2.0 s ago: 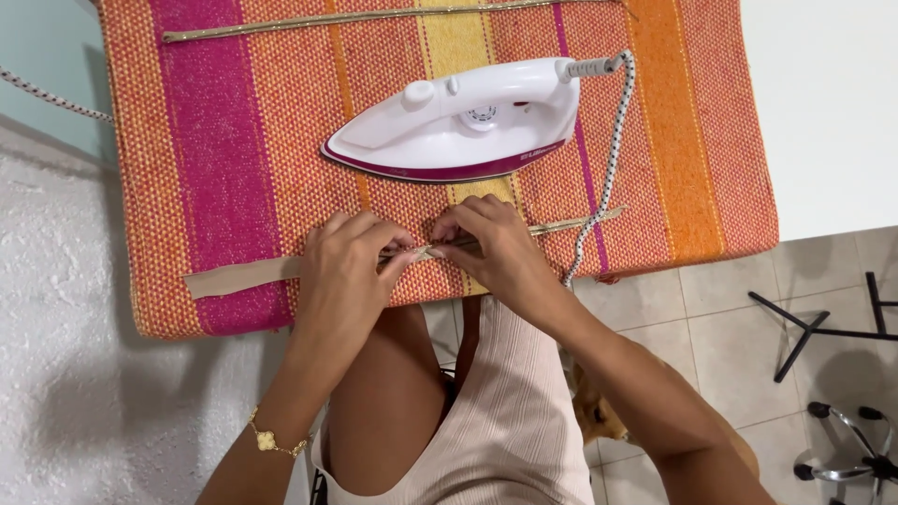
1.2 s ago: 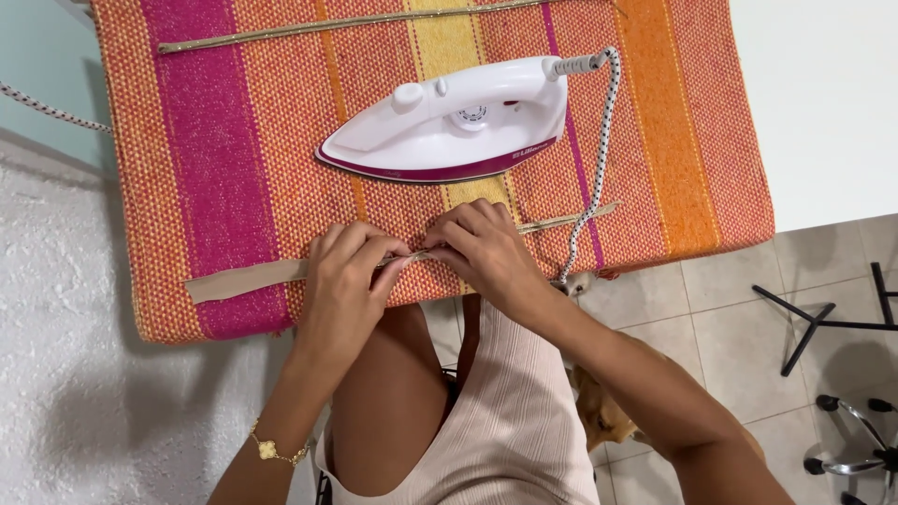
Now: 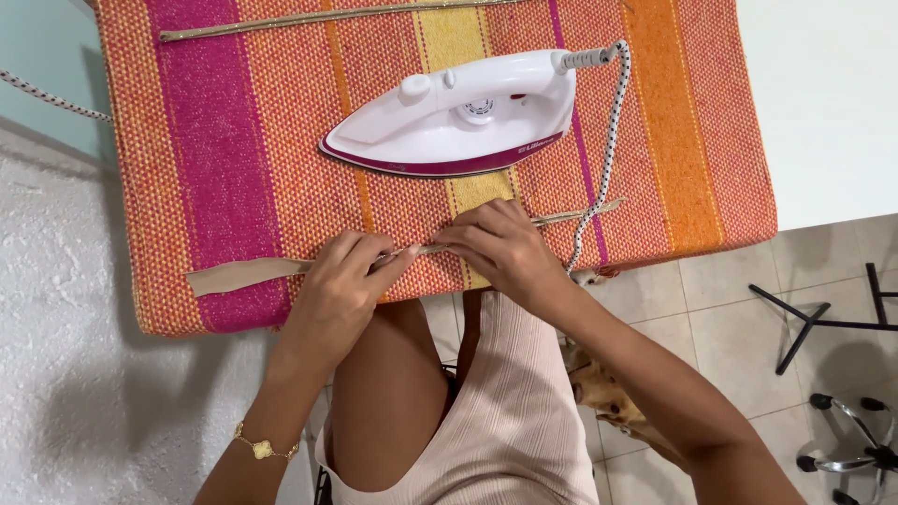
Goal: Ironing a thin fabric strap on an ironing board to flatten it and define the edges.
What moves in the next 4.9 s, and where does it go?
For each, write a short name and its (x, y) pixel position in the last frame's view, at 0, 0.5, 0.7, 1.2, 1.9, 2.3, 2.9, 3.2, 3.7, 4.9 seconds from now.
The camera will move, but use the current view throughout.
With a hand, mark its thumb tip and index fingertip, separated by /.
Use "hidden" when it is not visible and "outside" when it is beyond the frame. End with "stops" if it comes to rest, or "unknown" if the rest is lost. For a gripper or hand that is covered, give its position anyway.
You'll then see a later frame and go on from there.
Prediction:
white and magenta iron: (450, 123) (450, 123) (450, 123) (450, 126) (561, 218) (559, 204) (546, 219) (539, 219) (536, 219) (520, 223)
thin beige fabric strap: (415, 250) (417, 250) (416, 250) (414, 252) (405, 253) (402, 253) (399, 251) (391, 252) (391, 251) (379, 254)
left hand: (390, 262)/(407, 260) (389, 265)/(404, 262) (392, 263)/(406, 263) (383, 267)/(408, 251) (388, 264)/(401, 262) (386, 265)/(399, 264) (380, 262)/(404, 244) (371, 259)/(380, 253) (371, 255)/(378, 254) (363, 265)/(369, 259)
right hand: (447, 244)/(439, 239) (475, 242)/(473, 242) (471, 255)/(473, 241) (426, 140)/(468, 97) (548, 239)/(573, 201) (545, 228)/(566, 189) (537, 243)/(559, 201) (531, 241)/(553, 203) (527, 239)/(547, 202) (509, 249)/(528, 207)

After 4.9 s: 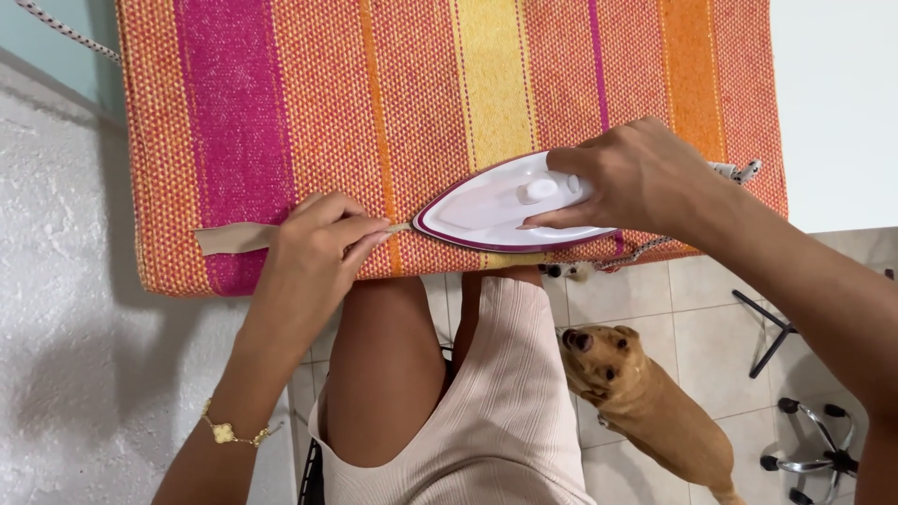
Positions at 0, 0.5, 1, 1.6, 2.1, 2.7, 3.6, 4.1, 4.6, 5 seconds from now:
white and magenta iron: (547, 205) (545, 205) (535, 202) (541, 204) (542, 205) (528, 203) stops
thin beige fabric strap: (401, 226) (400, 222) (394, 225) (400, 222) (399, 221) (380, 224) (375, 222) (361, 219) (346, 222) (377, 219)
left hand: (384, 235)/(391, 229) (378, 229)/(384, 226) (370, 231)/(384, 229) (379, 235)/(394, 224) (382, 231)/(389, 224) (360, 247)/(354, 218) (361, 229)/(364, 204) (357, 226)/(347, 219) (321, 222)/(336, 231) (350, 229)/(350, 227)
right hand: (535, 230)/(557, 189) (533, 227)/(555, 186) (523, 231)/(546, 187) (528, 232)/(555, 190) (527, 233)/(553, 189) (515, 230)/(540, 184) (400, 197)/(415, 213) (380, 187)/(390, 215) (382, 193)/(384, 222) (535, 217)/(534, 151)

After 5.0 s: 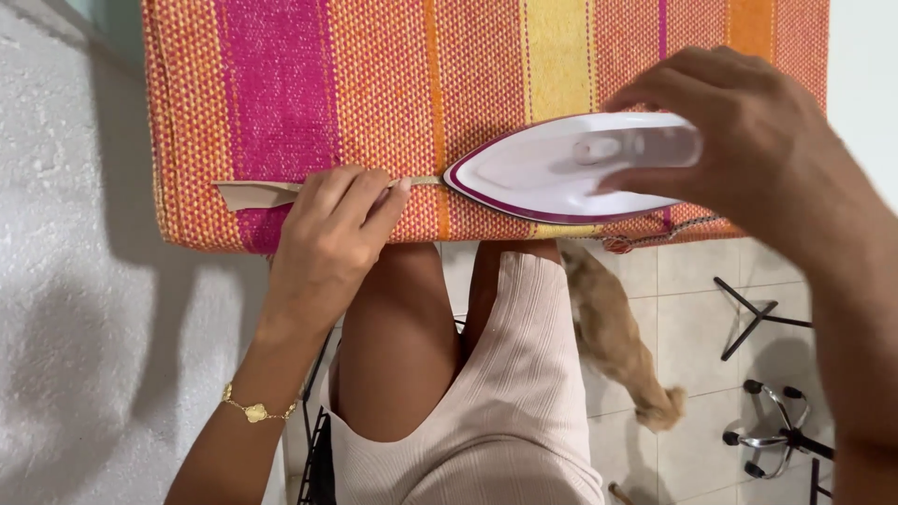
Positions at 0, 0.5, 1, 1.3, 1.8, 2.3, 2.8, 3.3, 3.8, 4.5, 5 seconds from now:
white and magenta iron: (589, 170) (588, 166) (571, 163) (560, 163) (557, 162) (553, 161) (538, 162) (532, 161) (521, 161) (521, 160) (511, 160)
thin beige fabric strap: (429, 180) (425, 180) (412, 182) (265, 194) (398, 182) (396, 184) (380, 183) (376, 185) (366, 186) (361, 184) (355, 183)
left hand: (398, 189)/(400, 186) (387, 196)/(401, 185) (384, 195)/(402, 182) (375, 185)/(393, 171) (380, 187)/(389, 170) (369, 188)/(383, 177) (344, 184)/(369, 175) (346, 183)/(362, 173) (343, 196)/(357, 176) (302, 189)/(341, 178) (335, 182)/(343, 177)
right hand: (607, 187)/(619, 112) (600, 194)/(619, 147) (575, 193)/(591, 136) (560, 190)/(585, 139) (554, 192)/(580, 137) (548, 192)/(569, 135) (532, 189)/(561, 136) (525, 187)/(548, 131) (515, 187)/(537, 128) (515, 188)/(538, 128) (504, 188)/(527, 132)

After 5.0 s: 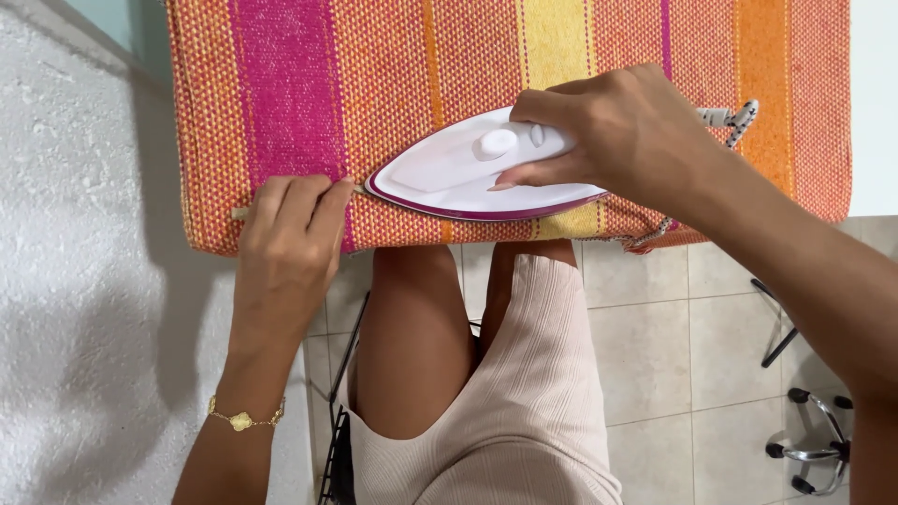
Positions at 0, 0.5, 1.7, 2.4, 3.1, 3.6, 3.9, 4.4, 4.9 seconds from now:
white and magenta iron: (507, 163) (499, 162) (488, 163) (475, 162) (481, 159) (481, 167) stops
thin beige fabric strap: (359, 189) (352, 188) (340, 190) (319, 197) (320, 194) (290, 205) (284, 200) (279, 206) (287, 203)
left hand: (341, 188)/(348, 184) (330, 193)/(344, 184) (324, 191)/(324, 194) (285, 203)/(295, 177) (302, 202)/(301, 193) (282, 207)/(278, 198) (269, 203)/(272, 196) (261, 207)/(273, 193) (255, 213)/(281, 214)
right hand: (500, 190)/(524, 135) (495, 188)/(518, 128) (477, 189)/(508, 128) (460, 185)/(494, 125) (464, 208)/(477, 107) (320, 179)/(330, 194) (304, 178)/(320, 192) (294, 176)/(321, 185) (295, 183)/(321, 195)

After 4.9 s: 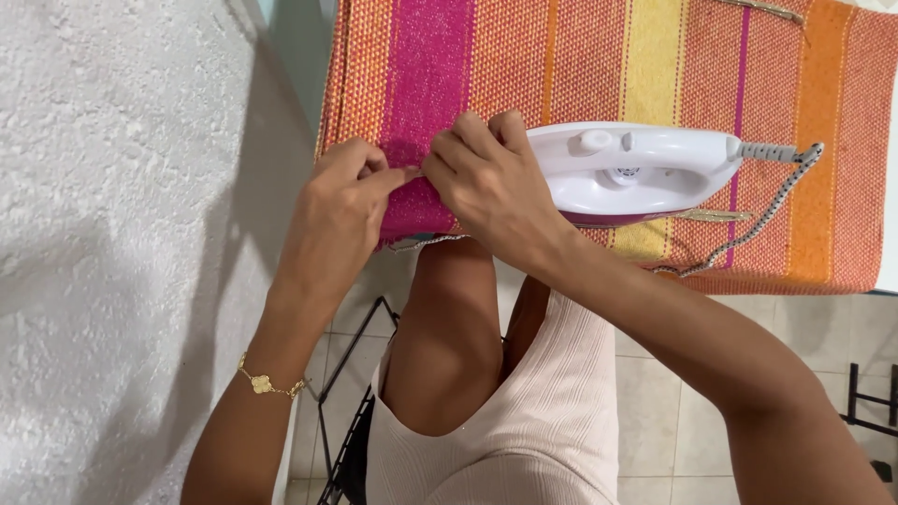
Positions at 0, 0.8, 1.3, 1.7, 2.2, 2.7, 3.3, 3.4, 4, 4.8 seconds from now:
white and magenta iron: (599, 171) (594, 172) (567, 165) (561, 163) (556, 160) (555, 161) (537, 160) stops
thin beige fabric strap: (417, 171) (433, 173) (417, 175) (405, 175) (397, 177) stops
left hand: (386, 175)/(406, 181) (386, 183)/(410, 171) (389, 180)/(411, 170) (386, 176)/(391, 162) (390, 188)/(393, 158) (381, 182)/(390, 165) (390, 179)/(397, 173) (377, 190)/(400, 167) (369, 185)/(388, 158) (368, 178)/(389, 165)
right hand: (435, 153)/(445, 170) (606, 184)/(629, 156) (562, 183)/(604, 144) (552, 180)/(598, 140) (544, 180)/(588, 136) (542, 181)/(584, 136) (526, 178)/(564, 133) (526, 177)/(566, 132) (523, 178)/(565, 131) (523, 177)/(571, 136)

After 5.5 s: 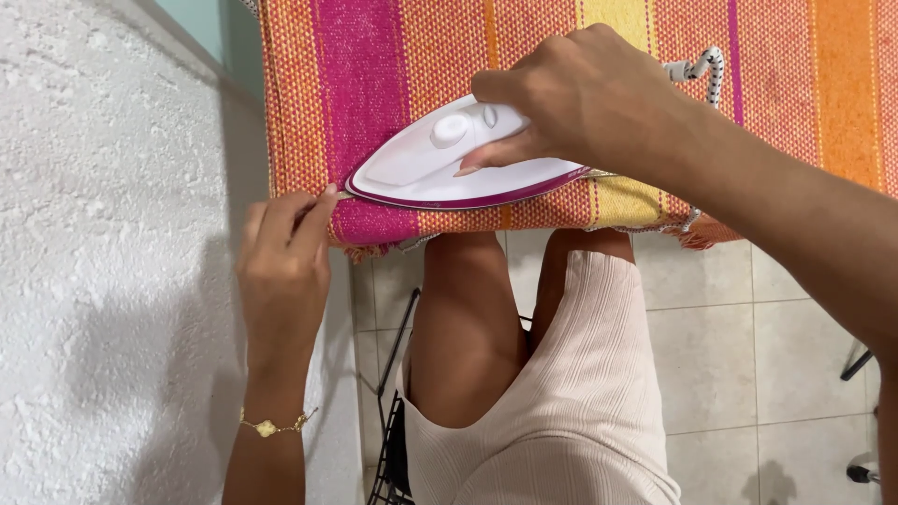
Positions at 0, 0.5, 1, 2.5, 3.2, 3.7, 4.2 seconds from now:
white and magenta iron: (477, 150) (469, 150) (462, 150) (442, 155) (414, 171) (407, 188) (400, 184)
thin beige fabric strap: (341, 195) (329, 196) (321, 199) (575, 182) (557, 187) stops
left hand: (326, 204)/(332, 190) (317, 209)/(331, 186) (305, 208)/(312, 179) (287, 255)/(300, 192) (478, 300)/(436, 283) (486, 235)/(436, 227) (493, 248)/(441, 225)
right hand: (467, 170)/(512, 111) (458, 169)/(501, 110) (447, 173)/(498, 107) (423, 182)/(478, 108) (379, 183)/(417, 129) (374, 189)/(426, 160) (373, 186)/(418, 156)

